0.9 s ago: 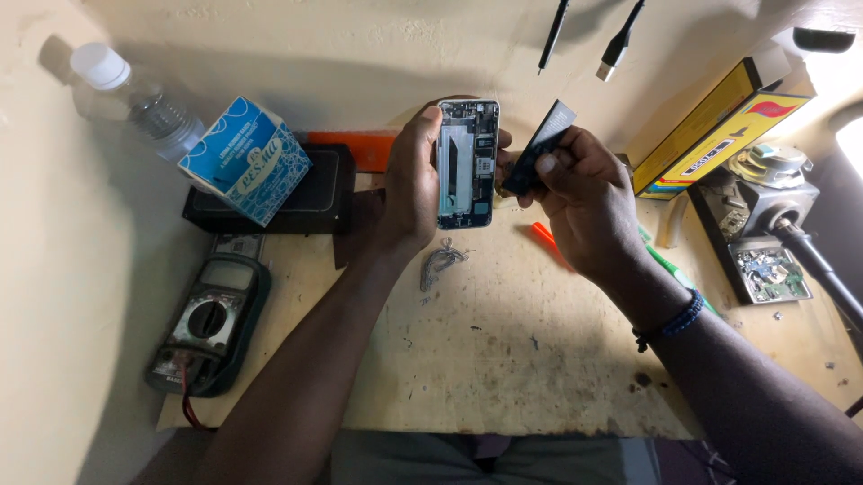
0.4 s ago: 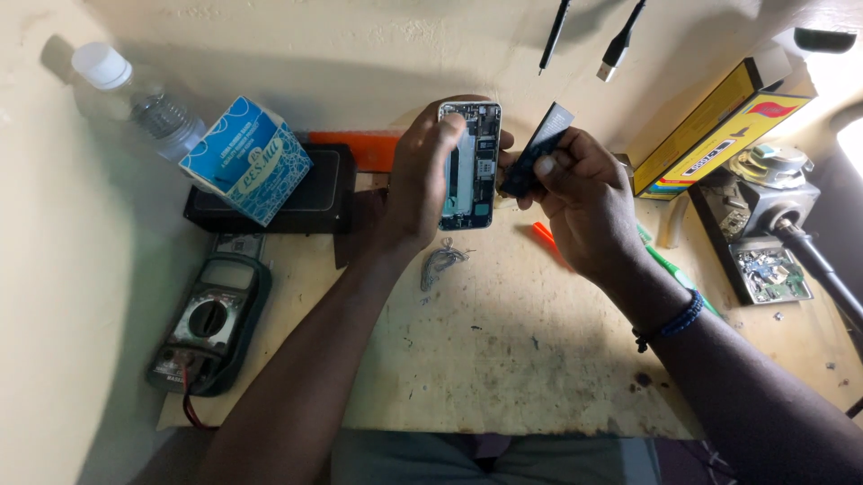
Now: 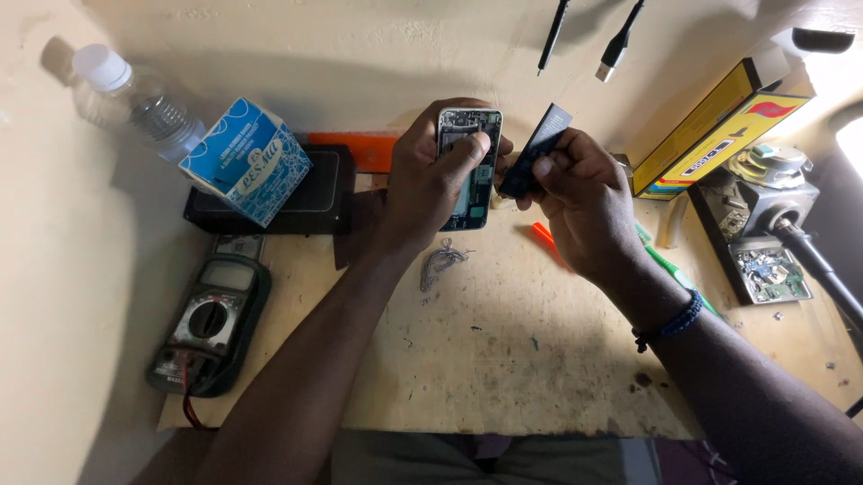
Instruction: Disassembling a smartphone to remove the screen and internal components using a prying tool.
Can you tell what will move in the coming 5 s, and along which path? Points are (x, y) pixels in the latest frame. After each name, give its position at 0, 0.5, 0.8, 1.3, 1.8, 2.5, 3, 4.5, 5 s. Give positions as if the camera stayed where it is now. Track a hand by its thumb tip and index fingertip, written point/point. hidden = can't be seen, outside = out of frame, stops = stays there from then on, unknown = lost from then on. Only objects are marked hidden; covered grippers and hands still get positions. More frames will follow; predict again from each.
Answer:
left hand: (483, 137)/(488, 107) (473, 128)/(485, 105) (459, 125)/(478, 104) (476, 134)/(484, 102) (450, 119)/(486, 102) (442, 117)/(490, 101) (436, 111)/(498, 106) stops

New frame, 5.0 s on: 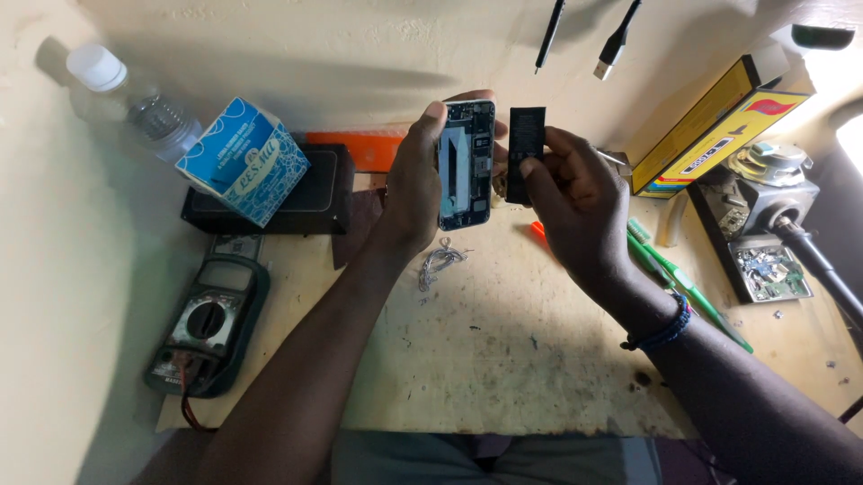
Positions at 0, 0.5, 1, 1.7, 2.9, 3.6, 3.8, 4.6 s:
opened smartphone chassis: (467, 164) (466, 164) (461, 161) (459, 163) (460, 163) (462, 163) (462, 162) (452, 193)
left hand: (431, 109)/(487, 97) (429, 105)/(487, 98) (424, 102)/(483, 95) (428, 104)/(481, 97) (419, 102)/(477, 96) (419, 102)/(480, 98) (419, 102)/(480, 97) (460, 127)/(484, 135)

